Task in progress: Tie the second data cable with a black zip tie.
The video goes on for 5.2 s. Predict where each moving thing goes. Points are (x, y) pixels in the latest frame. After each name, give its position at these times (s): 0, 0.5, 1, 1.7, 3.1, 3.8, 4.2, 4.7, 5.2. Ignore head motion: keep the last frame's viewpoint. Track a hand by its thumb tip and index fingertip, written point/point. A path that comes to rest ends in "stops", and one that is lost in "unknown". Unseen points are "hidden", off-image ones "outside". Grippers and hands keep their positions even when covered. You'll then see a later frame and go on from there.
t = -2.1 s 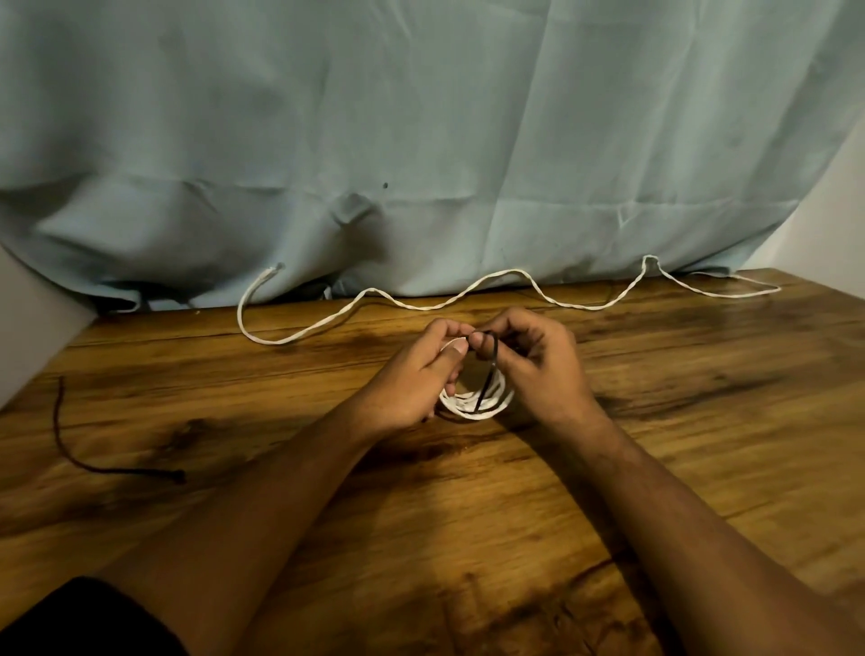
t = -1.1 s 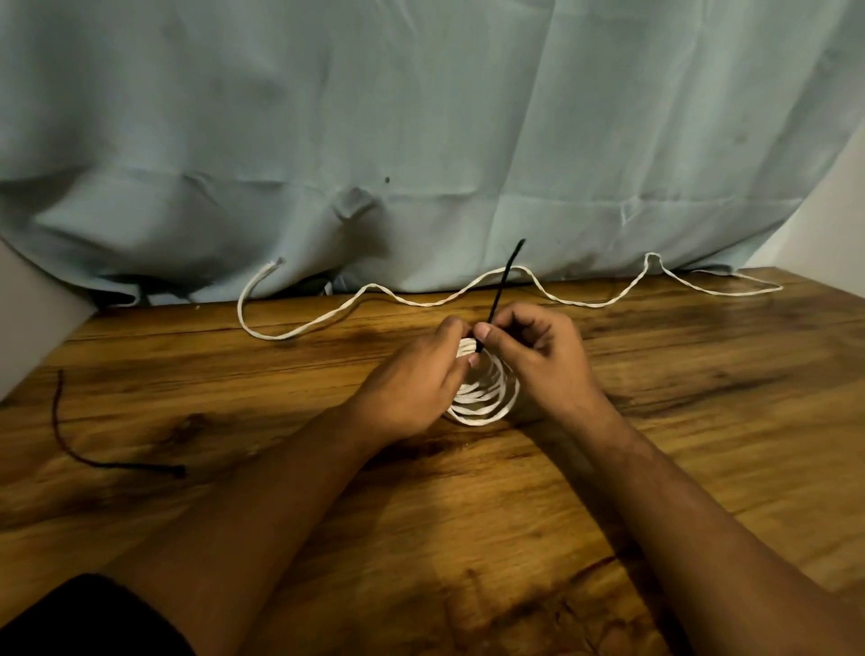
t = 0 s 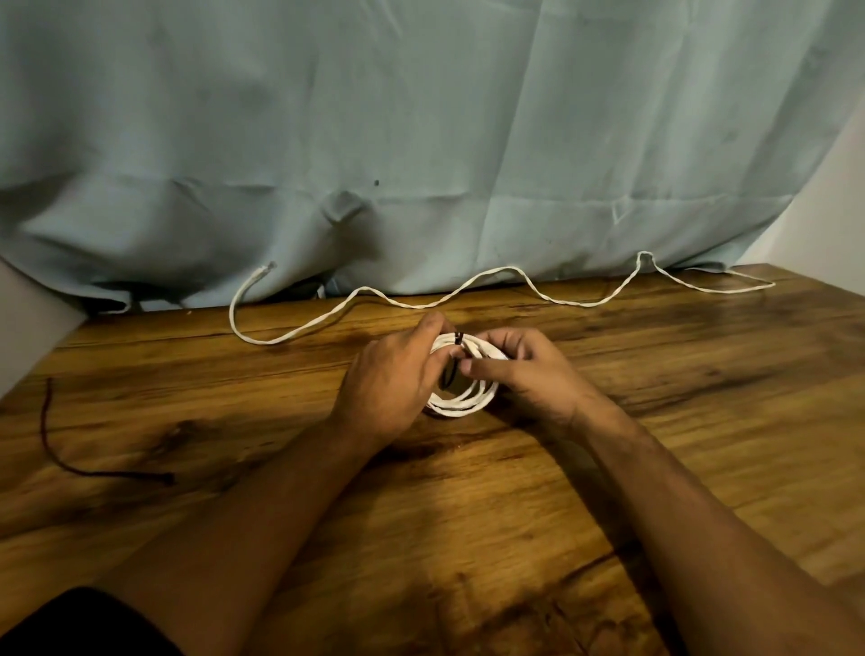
coiled white data cable: (462, 375) (466, 378) (470, 390) (470, 396) (463, 389) (446, 363) (453, 369) stops
black zip tie: (458, 341) (463, 356) (489, 328) (475, 343) (468, 337) (473, 366) (467, 384) stops
left hand: (455, 345)/(451, 331) (450, 334)/(453, 339) (475, 358)/(459, 337) (473, 367)/(459, 347) (450, 337)/(446, 342) (462, 385)/(461, 372) (457, 378)/(460, 380) (459, 380)/(466, 373) (456, 377)/(469, 373)
right hand: (458, 365)/(452, 361) (458, 352)/(465, 340) (476, 336)/(482, 355) (469, 348)/(479, 334) (459, 342)/(465, 346) (467, 376)/(471, 382) (473, 386)/(480, 395) (480, 373)/(483, 379) (481, 371)/(472, 367)

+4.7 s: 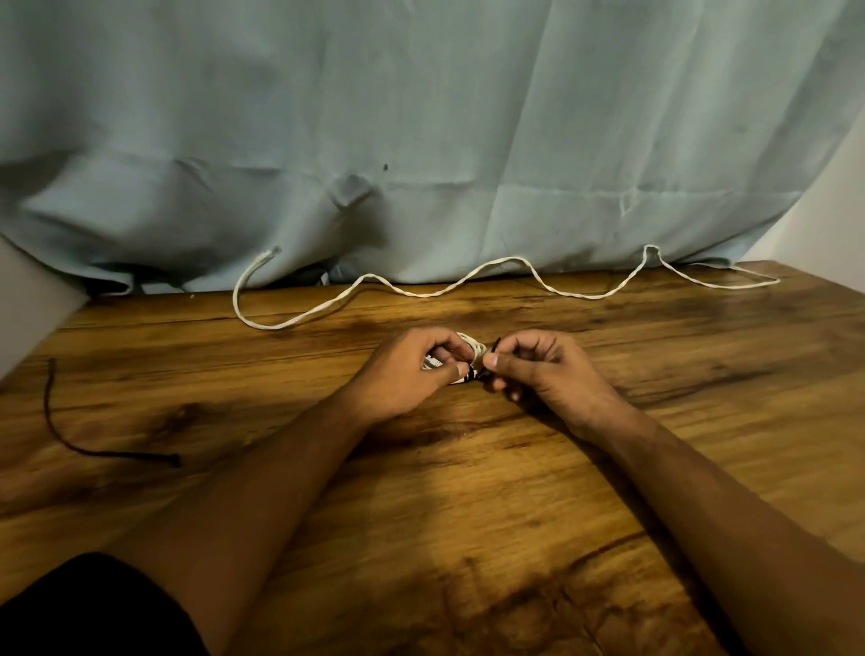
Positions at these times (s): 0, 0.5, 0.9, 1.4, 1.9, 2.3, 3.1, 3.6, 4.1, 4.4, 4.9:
left hand: (464, 367)/(471, 361) (461, 365)/(474, 361) (460, 386)/(476, 362) (459, 370)/(474, 350) (460, 377)/(476, 354) stops
right hand: (486, 361)/(489, 367) (486, 359)/(478, 355) (486, 366)/(489, 359) (503, 370)/(493, 365) (501, 372)/(488, 367) (487, 376)/(470, 369) (490, 378)/(482, 370) (496, 377)/(479, 370) (495, 371)/(485, 367) (493, 374)/(482, 363) (491, 380)/(480, 367)

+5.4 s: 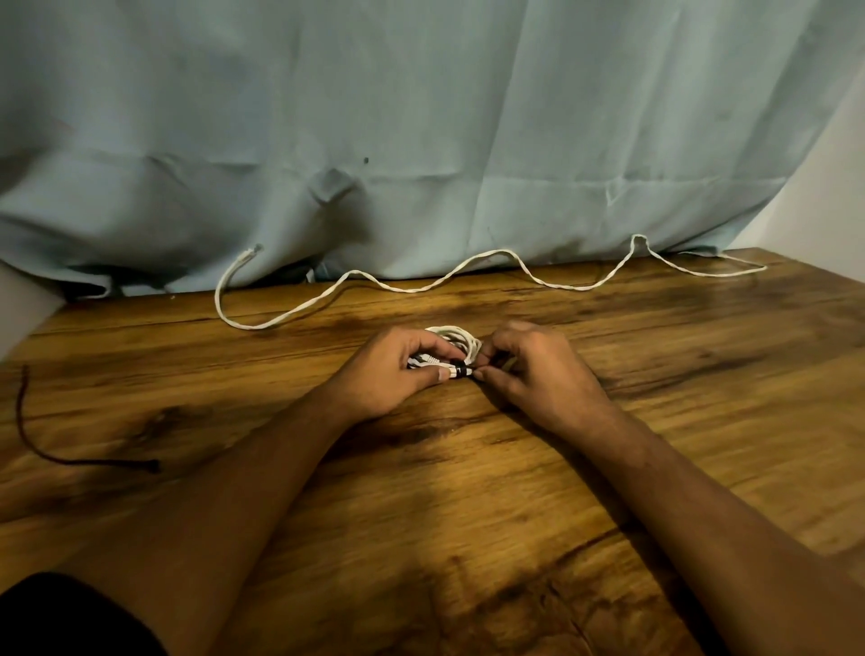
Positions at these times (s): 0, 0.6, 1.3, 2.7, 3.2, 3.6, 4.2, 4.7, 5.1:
left hand: (451, 370)/(463, 352) (454, 372)/(466, 354) (453, 375)/(468, 354) (455, 378)/(469, 356) (456, 376)/(470, 355) (455, 378)/(468, 355) (458, 378)/(469, 357) (457, 379)/(465, 356) (452, 387)/(461, 356)

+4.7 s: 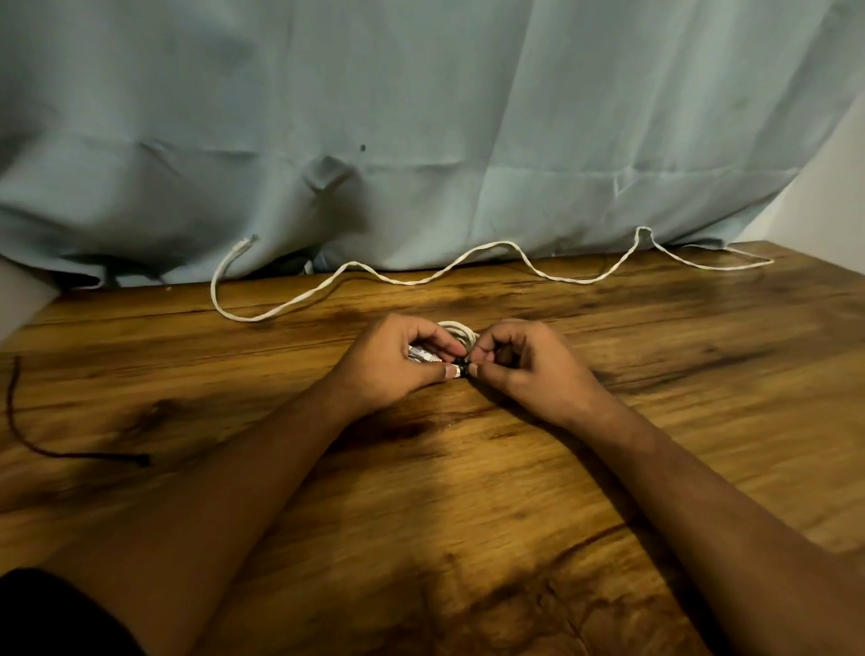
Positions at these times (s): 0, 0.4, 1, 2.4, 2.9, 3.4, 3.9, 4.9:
black zip tie: (462, 367) (468, 367) (467, 364) (457, 354) (457, 360) (454, 354) (454, 356) (445, 358)
left hand: (455, 373)/(464, 350) (450, 381)/(459, 350) (457, 370)/(459, 356) (439, 331)/(442, 332) (448, 348)/(446, 343) (443, 333)/(441, 337) (446, 336)/(443, 342) (443, 336)/(434, 343)
right hand: (474, 368)/(474, 366) (478, 368)/(476, 361) (478, 366)/(472, 362) (463, 369)/(454, 345) (457, 374)/(455, 349) (452, 375)/(458, 347) (453, 370)/(461, 349) (452, 370)/(459, 354)

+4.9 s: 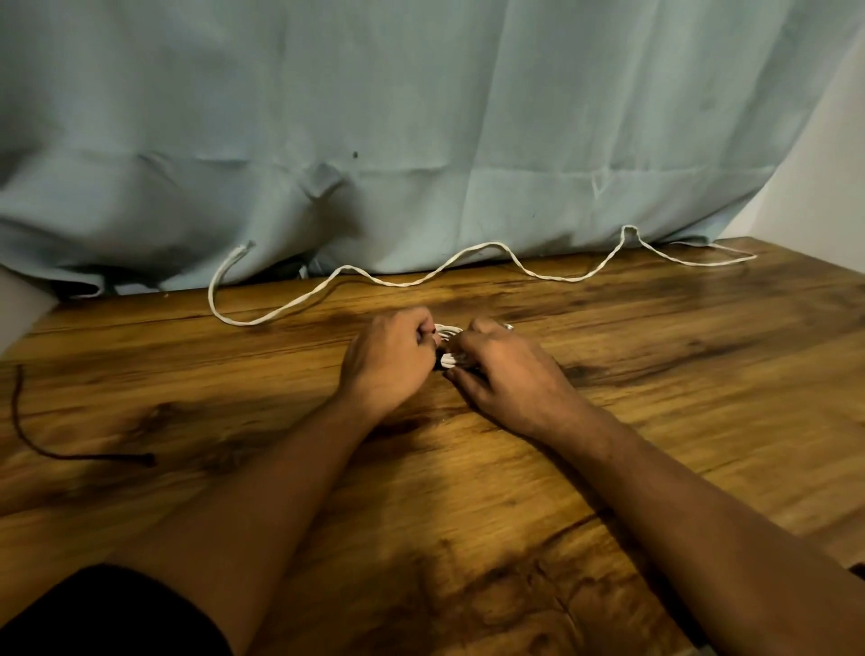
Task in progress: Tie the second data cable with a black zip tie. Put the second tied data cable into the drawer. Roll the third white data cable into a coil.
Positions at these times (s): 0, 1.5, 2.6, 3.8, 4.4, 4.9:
coiled white data cable: (449, 346) (462, 334) outside outside hidden hidden
black zip tie: (439, 357) (461, 304) outside outside hidden hidden
left hand: (437, 336)/(428, 343) (439, 326)/(434, 314) outside outside (681, 397)/(685, 394) (369, 341)/(371, 328)
right hand: (446, 368)/(452, 353) (486, 322)/(481, 308) outside outside (734, 423)/(741, 428) (426, 346)/(441, 353)

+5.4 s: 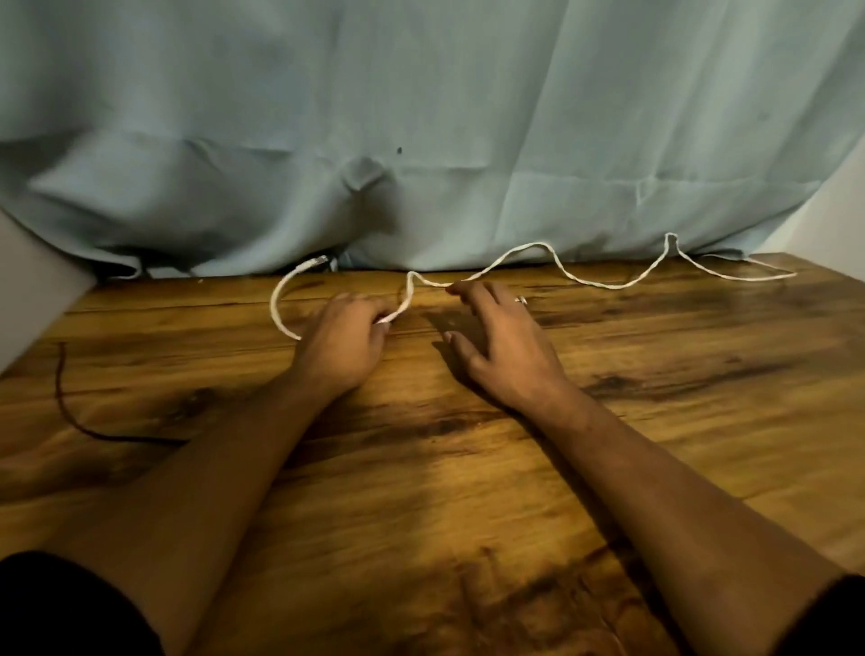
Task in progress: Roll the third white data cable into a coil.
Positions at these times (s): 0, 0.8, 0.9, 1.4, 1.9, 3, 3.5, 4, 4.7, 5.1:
long twisted white data cable: (524, 248) (633, 363) (631, 358) (567, 338) (627, 404) (556, 323) (600, 338) (563, 349) (556, 316) (453, 310)
left hand: (384, 321)/(395, 310) (390, 269)/(412, 280) (388, 259)/(416, 262) (381, 263)/(410, 276) (436, 288)/(448, 328) (384, 271)/(405, 283) (439, 321)/(449, 336) (416, 258)/(423, 269) (419, 306)/(426, 331) (450, 289)/(465, 317)
right hand: (450, 336)/(449, 293) (511, 310)/(505, 307) (509, 315)/(503, 310) (417, 382)/(426, 374) (480, 293)/(470, 289) (417, 382)/(408, 370) (485, 291)/(471, 264) (460, 338)/(455, 319) (438, 325)/(434, 312) (479, 298)/(465, 270)

